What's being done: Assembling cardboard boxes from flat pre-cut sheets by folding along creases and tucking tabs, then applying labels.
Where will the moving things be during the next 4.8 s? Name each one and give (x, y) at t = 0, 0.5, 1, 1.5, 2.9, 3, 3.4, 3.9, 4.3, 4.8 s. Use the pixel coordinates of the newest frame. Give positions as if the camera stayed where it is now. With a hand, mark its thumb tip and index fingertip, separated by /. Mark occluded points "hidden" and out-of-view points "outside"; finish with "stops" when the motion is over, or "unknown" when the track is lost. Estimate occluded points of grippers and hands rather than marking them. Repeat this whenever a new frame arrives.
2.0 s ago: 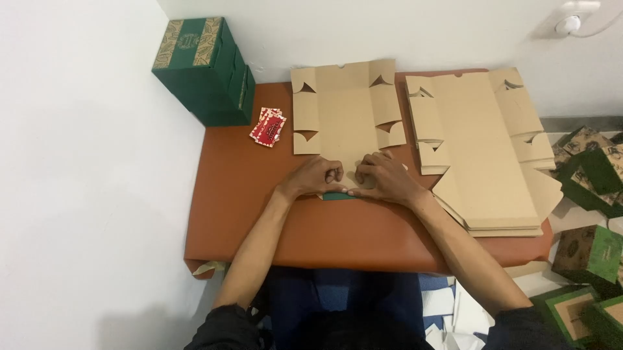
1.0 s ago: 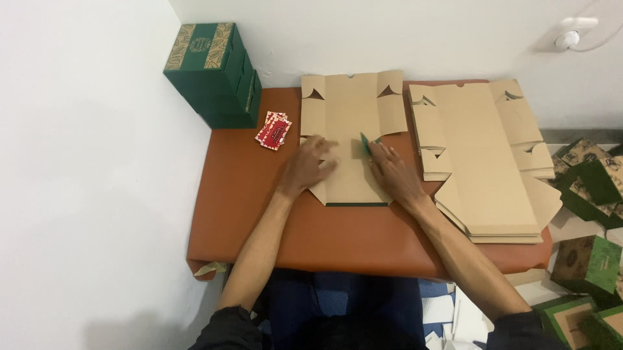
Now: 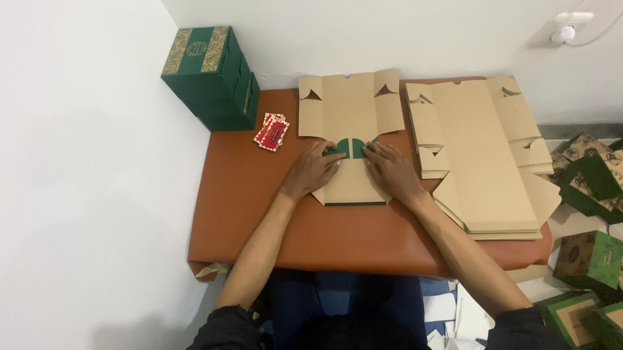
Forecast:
left hand: (338, 163)/(344, 158) (344, 168)/(347, 151) (315, 153)/(320, 136) (345, 223)/(345, 200) (328, 149)/(318, 146) (326, 145)/(316, 143) (323, 146)/(324, 141) (340, 155)/(337, 138) (328, 150)/(318, 130) (326, 146)/(303, 122)
right hand: (368, 161)/(364, 149) (358, 169)/(353, 151) (377, 154)/(377, 125) (390, 160)/(383, 160) (390, 140)/(426, 114) (383, 142)/(399, 119) (373, 154)/(362, 148) (365, 158)/(360, 146) (374, 153)/(363, 148) (370, 151)/(382, 130)

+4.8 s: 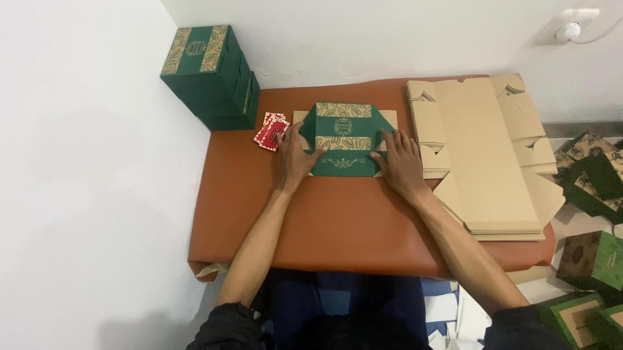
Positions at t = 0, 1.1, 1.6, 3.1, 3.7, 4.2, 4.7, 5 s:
green and brown cardboard box blank: (345, 140) (345, 147) (348, 154) (347, 162) (351, 171) (347, 186) (340, 217) (337, 211)
left hand: (326, 147)/(303, 123) (324, 160)/(319, 133) (313, 164)/(317, 156) (333, 181)/(335, 166) (324, 181)/(336, 170) (326, 204)/(342, 183) (334, 210)/(341, 203) (321, 178)/(331, 165)
right hand: (370, 152)/(382, 131) (373, 151)/(394, 128) (379, 165)/(380, 161) (383, 162)/(368, 174) (371, 173)/(366, 171) (358, 177)/(350, 163) (354, 189)/(348, 181) (358, 187)/(362, 173)

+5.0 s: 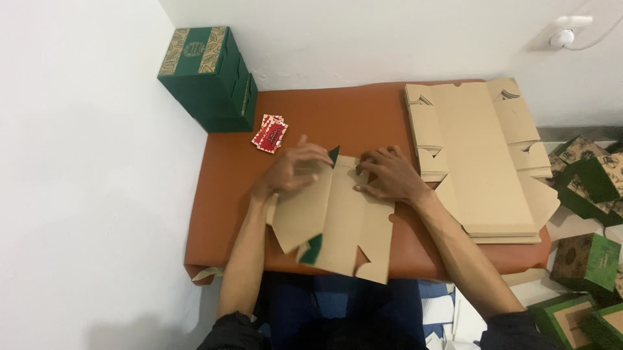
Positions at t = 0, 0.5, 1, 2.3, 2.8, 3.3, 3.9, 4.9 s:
green and brown cardboard box blank: (336, 212) (328, 189) (338, 195) (348, 156) (346, 149) (348, 138) stops
left hand: (320, 179)/(330, 166) (291, 146)/(288, 140) (339, 203)/(345, 177) (308, 155)/(317, 134) (324, 162)/(323, 143) (327, 190)/(334, 181) (332, 171)/(337, 151) (334, 182)/(330, 180)
right hand: (357, 187)/(361, 174) (369, 175)/(378, 165) (366, 177)/(369, 148) (365, 169)/(381, 136) (363, 190)/(364, 173) (362, 181)/(364, 179) (356, 169)/(352, 149) (384, 156)/(398, 163)

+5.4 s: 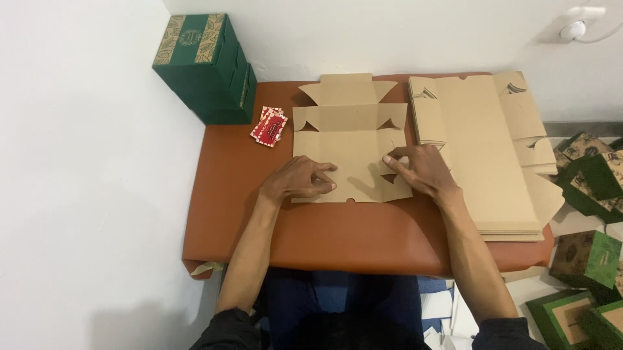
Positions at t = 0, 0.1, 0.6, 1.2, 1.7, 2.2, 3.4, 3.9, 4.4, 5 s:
left hand: (331, 188)/(334, 186) (329, 187)/(334, 185) (314, 158)/(304, 176) (336, 173)/(336, 175) (339, 181)/(346, 179) (326, 156)/(318, 176) (311, 183)/(328, 160) (313, 183)/(330, 159) (306, 153)/(314, 135) (309, 145)/(310, 120)
right hand: (389, 157)/(391, 163) (389, 156)/(380, 155) (364, 187)/(361, 173) (362, 190)/(361, 175) (360, 188)/(360, 174) (380, 147)/(376, 142) (384, 149)/(399, 122) (397, 125)/(395, 116) (367, 160)/(362, 155) (366, 164)/(359, 153)

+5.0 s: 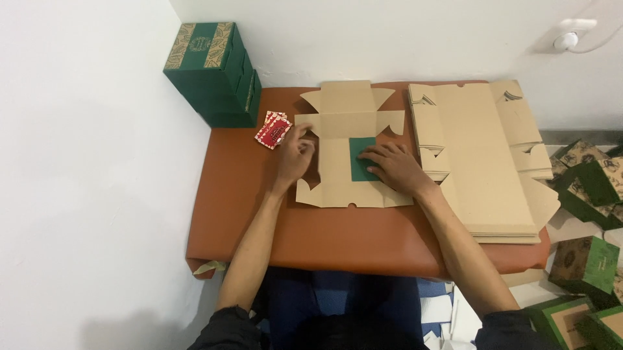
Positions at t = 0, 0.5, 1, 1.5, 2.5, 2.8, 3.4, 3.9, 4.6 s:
green and brown cardboard box blank: (349, 147) (348, 147) (349, 146) (344, 148) (374, 124) (374, 126) stops
left hand: (312, 149)/(314, 125) (331, 169)/(334, 159) (326, 176)/(324, 142) (297, 166)/(305, 134) (308, 151)/(307, 122) (307, 172)/(325, 148) (326, 163)/(333, 160) (337, 156)/(340, 145) (346, 161)/(344, 155)
right hand: (368, 167)/(361, 157) (368, 168)/(361, 158) (368, 164)/(364, 150) (394, 139)/(404, 118) (405, 141)/(411, 115) (398, 147)/(404, 131) (370, 152)/(366, 147) (365, 156)/(357, 150) (375, 151)/(363, 141)

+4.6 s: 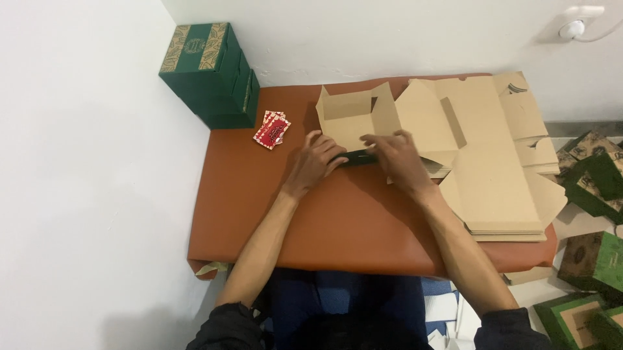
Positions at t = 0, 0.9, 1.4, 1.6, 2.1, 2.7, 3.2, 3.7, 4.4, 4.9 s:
green and brown cardboard box blank: (378, 124) (378, 123) (378, 125) (375, 125) (373, 125) (372, 125) (373, 127) (354, 143) (354, 143) (351, 149)
left hand: (346, 158)/(344, 153) (342, 155)/(343, 142) (344, 157)/(346, 143) (345, 159)/(347, 145) (347, 160)/(349, 146) (348, 160)/(349, 149) (327, 147)/(337, 134) (299, 130)/(309, 122) (296, 126)/(299, 118) (315, 138)/(308, 123)
right hand: (376, 148)/(363, 138) (377, 152)/(376, 147) (367, 152)/(368, 151) (367, 154)/(371, 151) (363, 161)/(371, 154) (365, 153)/(360, 154) (363, 155)/(375, 158) (380, 162)/(383, 163) (403, 150)/(390, 145) (402, 135)/(403, 127)

